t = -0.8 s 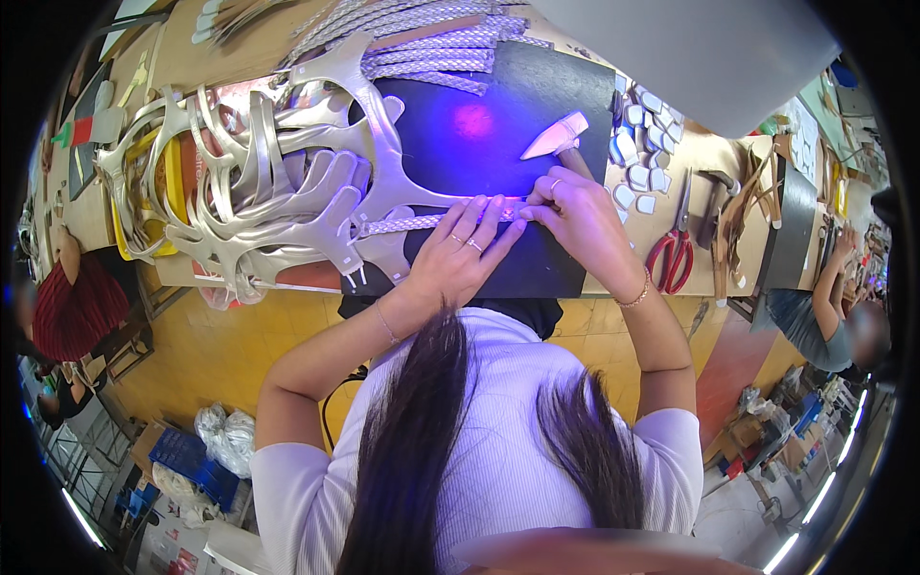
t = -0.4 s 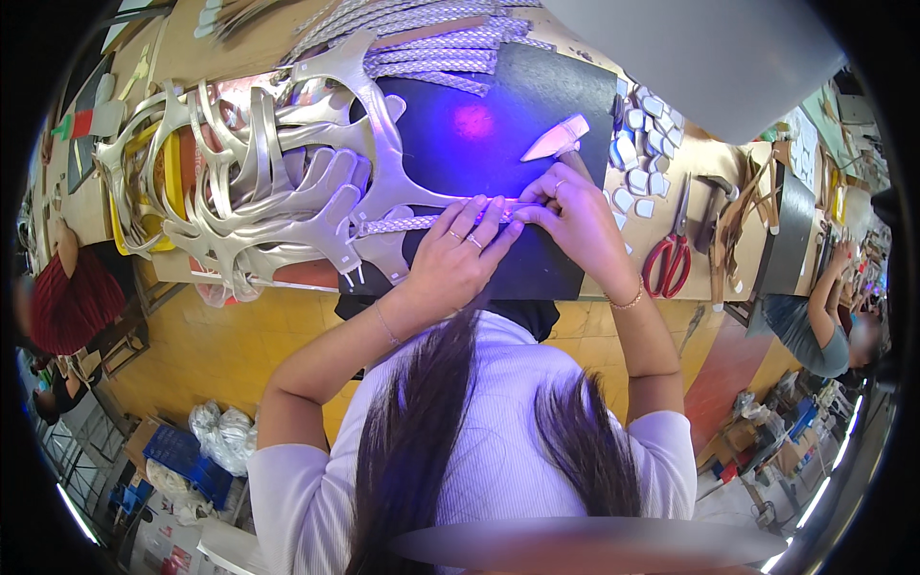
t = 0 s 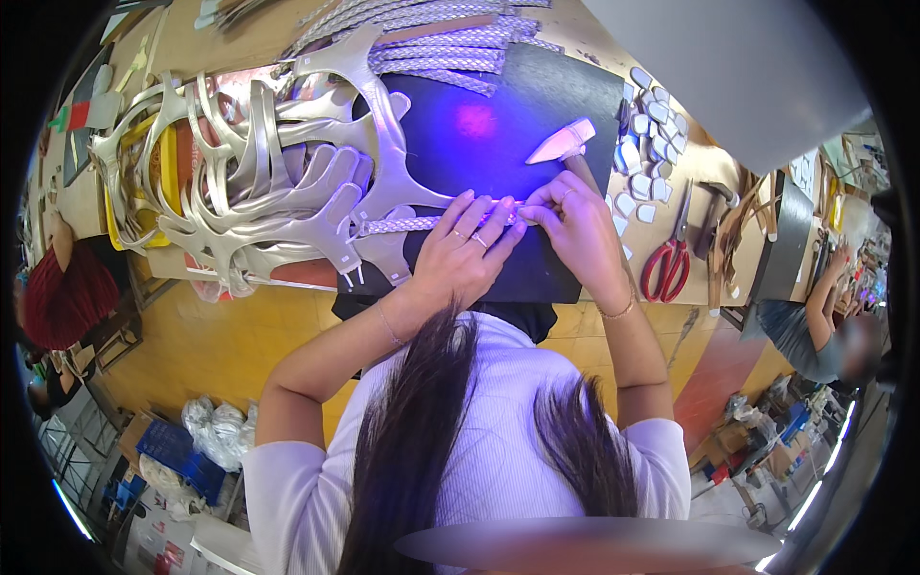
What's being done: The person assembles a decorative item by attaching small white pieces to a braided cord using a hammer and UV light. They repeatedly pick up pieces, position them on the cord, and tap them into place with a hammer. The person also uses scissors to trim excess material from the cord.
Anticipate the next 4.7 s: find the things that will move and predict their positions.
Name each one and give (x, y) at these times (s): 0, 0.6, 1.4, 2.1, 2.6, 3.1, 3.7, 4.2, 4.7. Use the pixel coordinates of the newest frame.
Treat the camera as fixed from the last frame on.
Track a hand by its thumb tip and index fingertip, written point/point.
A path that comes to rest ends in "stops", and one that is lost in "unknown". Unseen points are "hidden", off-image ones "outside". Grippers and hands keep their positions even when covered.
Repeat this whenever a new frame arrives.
metal-headed hammer: (568, 149) (568, 149) (568, 149) (552, 220) (554, 220) (544, 227) (544, 220) (580, 227) (545, 227)
right hand: (526, 210)/(535, 203) (526, 206)/(537, 201) (569, 174)/(596, 155) (560, 244)/(562, 208) (559, 248)/(565, 210) (562, 249)/(563, 212) (557, 246)/(553, 205) (577, 251)/(586, 211) (557, 255)/(552, 211)

